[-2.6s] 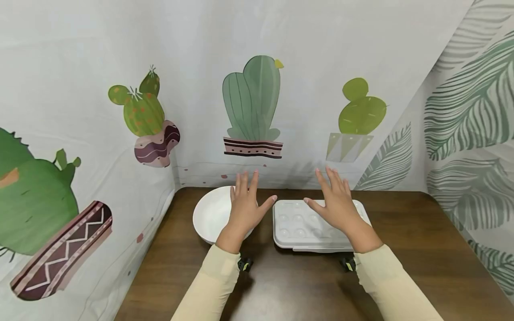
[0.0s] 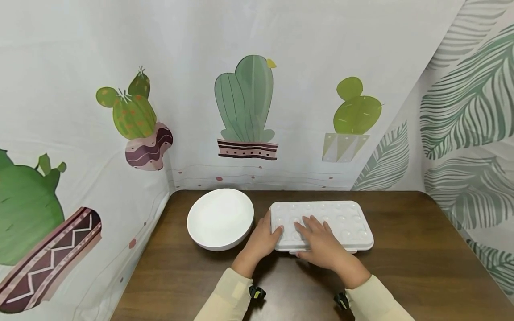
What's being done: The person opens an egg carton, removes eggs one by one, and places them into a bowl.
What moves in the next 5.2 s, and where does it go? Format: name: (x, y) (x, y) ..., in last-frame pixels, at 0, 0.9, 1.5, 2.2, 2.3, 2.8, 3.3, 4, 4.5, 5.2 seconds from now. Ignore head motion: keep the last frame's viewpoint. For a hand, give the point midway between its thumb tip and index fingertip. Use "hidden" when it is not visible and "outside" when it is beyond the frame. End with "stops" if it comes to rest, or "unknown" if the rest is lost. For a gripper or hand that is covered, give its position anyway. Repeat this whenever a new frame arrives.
right hand: (290, 237) (289, 233) (287, 225) (287, 224) (287, 224) (288, 223) (288, 225) (288, 231) stops

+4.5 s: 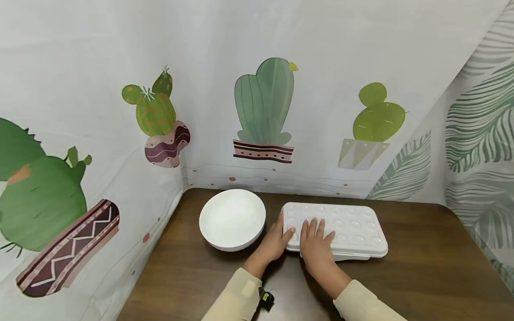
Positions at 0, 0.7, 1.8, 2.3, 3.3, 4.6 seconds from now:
right hand: (299, 237) (299, 235) (310, 240) (318, 236) (334, 235) (333, 234)

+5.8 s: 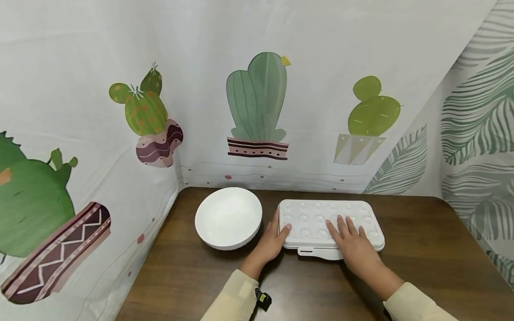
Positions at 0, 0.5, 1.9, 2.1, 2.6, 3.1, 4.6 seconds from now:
right hand: (331, 232) (332, 232) (342, 227) (348, 224) (360, 213) (363, 209) (374, 183)

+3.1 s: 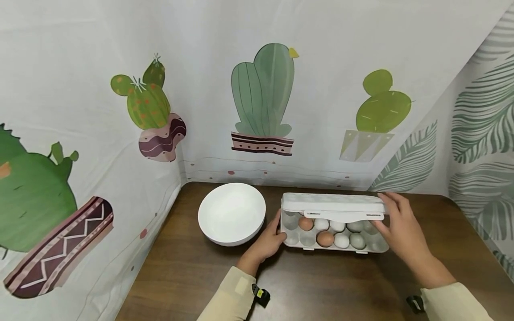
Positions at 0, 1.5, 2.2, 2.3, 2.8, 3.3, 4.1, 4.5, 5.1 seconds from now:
white plastic egg carton: (335, 222) (335, 216) (335, 212) (335, 212) (334, 210) stops
right hand: (369, 208) (380, 181) (380, 180) (379, 181) (376, 183) (371, 189) (367, 194) (368, 191) (362, 195)

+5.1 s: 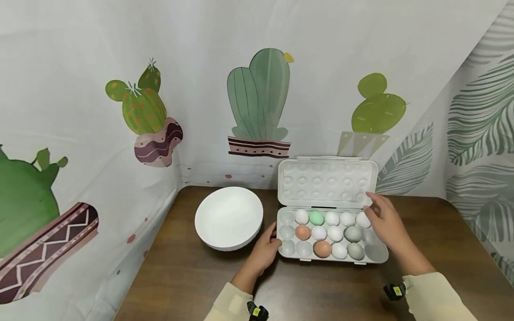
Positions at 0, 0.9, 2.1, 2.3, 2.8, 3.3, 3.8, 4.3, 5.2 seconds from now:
grey-green egg: (353, 234) (353, 234) (353, 233) (353, 233) (354, 232) (355, 228) (348, 228) (335, 227) (307, 231)
left hand: (272, 230) (273, 231) (276, 232) (276, 232) (273, 230) (275, 229) (278, 227) (284, 226) (295, 229)
right hand: (359, 198) (350, 224) (346, 229) (346, 229) (348, 228) (349, 223) (342, 224) (329, 223) (304, 225)

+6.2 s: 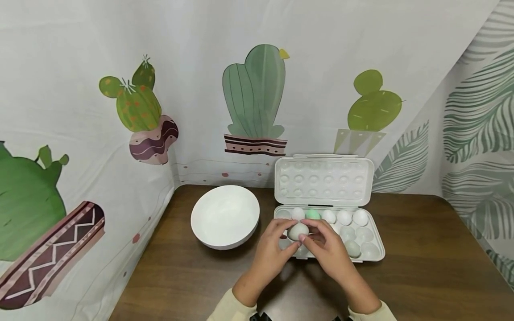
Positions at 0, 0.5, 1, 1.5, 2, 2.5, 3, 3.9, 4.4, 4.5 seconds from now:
grey-green egg: (299, 232) (298, 232) (285, 222) (265, 212) (250, 209) (243, 213) (240, 218) (242, 228) stops
left hand: (294, 231) (293, 231) (280, 222) (261, 211) (245, 208) (238, 212) (236, 217) (237, 227) stops
right hand: (294, 229) (296, 228) (308, 223) (318, 220) (324, 218) (329, 219) (332, 225) (336, 240) (339, 244) (339, 244)

